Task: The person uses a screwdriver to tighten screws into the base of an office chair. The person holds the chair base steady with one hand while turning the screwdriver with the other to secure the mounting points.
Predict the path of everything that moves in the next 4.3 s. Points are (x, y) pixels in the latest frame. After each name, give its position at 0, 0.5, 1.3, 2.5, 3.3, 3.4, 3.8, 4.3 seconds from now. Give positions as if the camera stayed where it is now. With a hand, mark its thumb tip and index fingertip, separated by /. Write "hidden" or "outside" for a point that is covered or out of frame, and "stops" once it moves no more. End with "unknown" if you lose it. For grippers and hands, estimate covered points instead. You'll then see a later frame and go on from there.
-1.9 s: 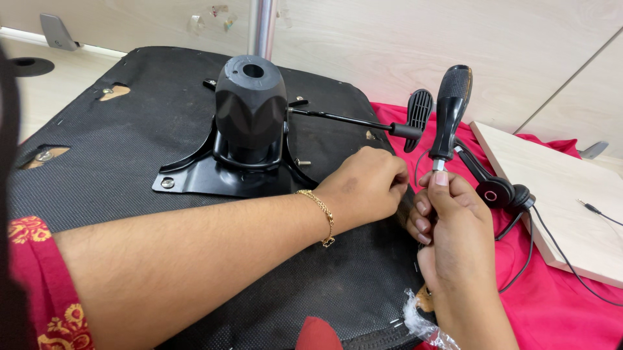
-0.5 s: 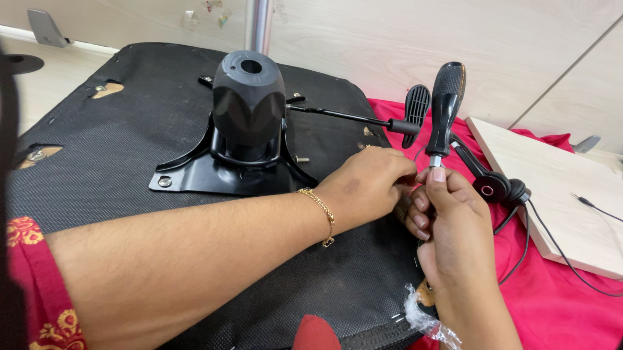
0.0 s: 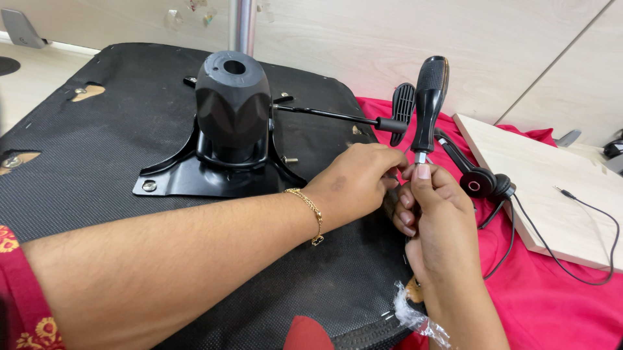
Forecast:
black-handled screwdriver: (425, 122) (422, 122) (422, 123) (510, 112) (467, 118) (476, 128) (502, 129) (497, 125)
left hand: (395, 182)/(398, 171) (387, 186)/(390, 179) (388, 182)/(386, 174) (385, 190)/(394, 175) (387, 189)/(394, 177) (388, 191)/(392, 179) (398, 204)/(401, 180) (383, 191)/(399, 179)
right hand: (422, 165)/(407, 175) (419, 166)/(405, 177) (419, 165)/(407, 177) (444, 153)/(435, 156) (401, 166)/(411, 163) (405, 167)/(414, 161) (422, 163)/(424, 154) (421, 161)/(423, 149)

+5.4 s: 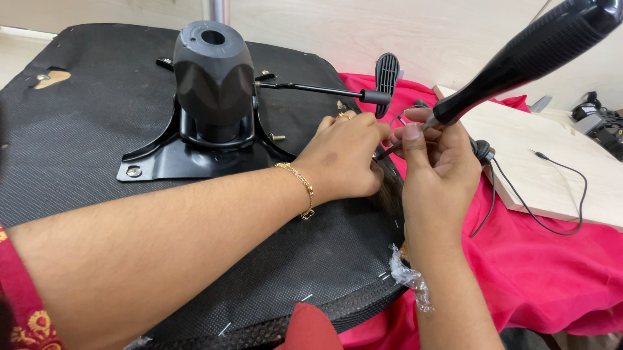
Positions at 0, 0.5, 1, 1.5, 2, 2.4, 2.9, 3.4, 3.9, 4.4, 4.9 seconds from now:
black-handled screwdriver: (481, 87) (480, 86) (474, 84) (480, 84) (482, 86) (483, 84) (472, 84) (472, 84) (459, 83) stops
left hand: (372, 169)/(382, 145) (372, 165)/(382, 148) (375, 169)/(386, 151) (369, 162)/(386, 148) (368, 161)/(386, 144) (380, 165)/(380, 139) (375, 156)/(384, 138) stops
right hand: (409, 126)/(412, 114) (409, 125)/(411, 113) (407, 126)/(413, 107) (410, 125)/(410, 113) (411, 124)/(411, 113) (411, 124)/(412, 114) (405, 126)/(406, 115) (406, 126)/(406, 115) (397, 130)/(394, 118) stops

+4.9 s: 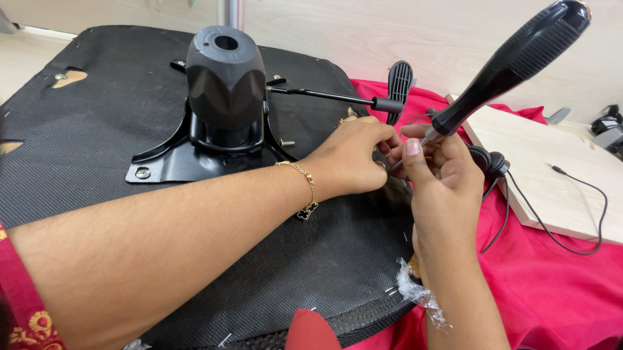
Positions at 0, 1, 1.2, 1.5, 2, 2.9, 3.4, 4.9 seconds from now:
black-handled screwdriver: (473, 95) (473, 94) (473, 94) (474, 94) (465, 90) (455, 84) (465, 69) (454, 64)
right hand: (408, 141)/(406, 128) (408, 141)/(406, 130) (408, 140)/(407, 128) (408, 140)/(407, 128) (404, 139)/(403, 128) (386, 150)/(392, 123) (399, 130)/(402, 105) (392, 129)/(398, 105)

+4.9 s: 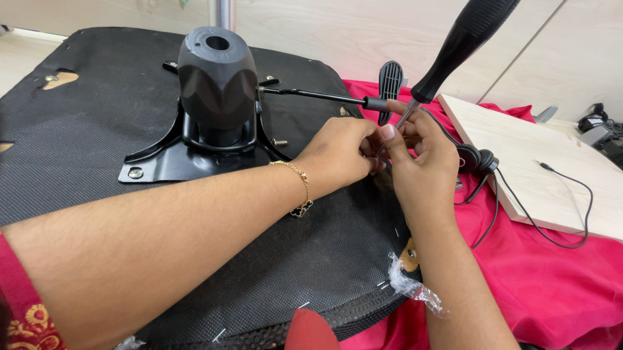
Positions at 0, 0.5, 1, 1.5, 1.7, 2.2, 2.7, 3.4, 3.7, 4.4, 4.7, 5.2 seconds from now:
black-handled screwdriver: (444, 63) (443, 65) (440, 64) (458, 71) (460, 72) (437, 68) (434, 62) (425, 58) (431, 60) (433, 66) (420, 61) (446, 72)
left hand: (376, 164)/(374, 154) (379, 167)/(375, 154) (378, 162)/(378, 149) (376, 159)/(379, 143) (376, 160)/(380, 145) (376, 156)/(377, 142) (378, 161)/(380, 139) (379, 161)/(380, 137) (378, 161)/(381, 139) (379, 162)/(383, 136) (377, 161)/(379, 137) (379, 160)/(382, 128)
right hand: (384, 128)/(390, 104) (387, 129)/(393, 104) (383, 132)/(390, 116) (386, 138)/(387, 117) (386, 136)/(390, 118) (375, 135)/(377, 130) (375, 136)/(385, 134) (381, 138)/(382, 127) (378, 137)/(389, 131) (376, 137)/(390, 134) (378, 137)/(380, 123) (376, 136)/(390, 138)

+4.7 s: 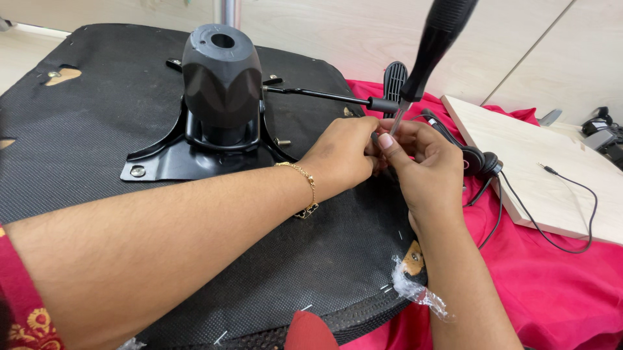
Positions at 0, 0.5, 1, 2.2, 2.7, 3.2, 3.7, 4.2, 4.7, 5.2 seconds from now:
black-handled screwdriver: (426, 60) (452, 72) (470, 84) (442, 69) (432, 62) (432, 66) (438, 66) (432, 65) (435, 69) (436, 69)
right hand: (382, 137)/(384, 123) (380, 136)/(394, 139) (387, 142)/(390, 116) (385, 137)/(395, 130) (387, 140)/(392, 123) (382, 143)/(388, 131) (381, 142)/(394, 138) (377, 141)/(387, 132) (380, 139)/(392, 131) (383, 140)/(386, 129)

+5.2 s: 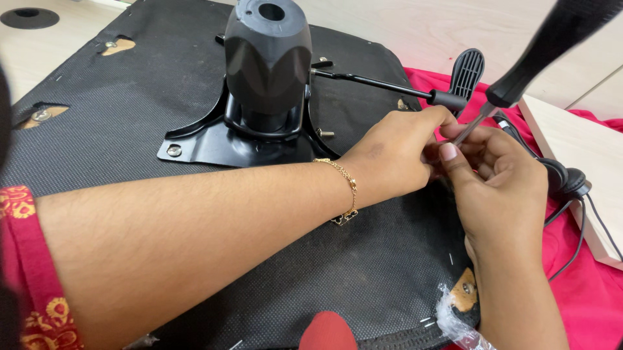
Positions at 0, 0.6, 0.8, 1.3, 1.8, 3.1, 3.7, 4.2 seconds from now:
black-handled screwdriver: (530, 63) (545, 73) (548, 77) (502, 60) (488, 54) (551, 69) (558, 62) (543, 66)
left hand: (438, 161)/(452, 133) (441, 161)/(454, 138) (440, 162)/(457, 135) (433, 167)/(441, 147) (430, 160)/(436, 148) (438, 171)/(448, 142) (430, 158)/(444, 135) (429, 147)/(439, 136)
right hand: (445, 146)/(449, 133) (444, 142)/(463, 140) (445, 148)/(450, 128) (439, 147)/(451, 137) (432, 148)/(451, 143) (446, 142)/(467, 130) (453, 139)/(463, 120) (448, 139)/(457, 129)

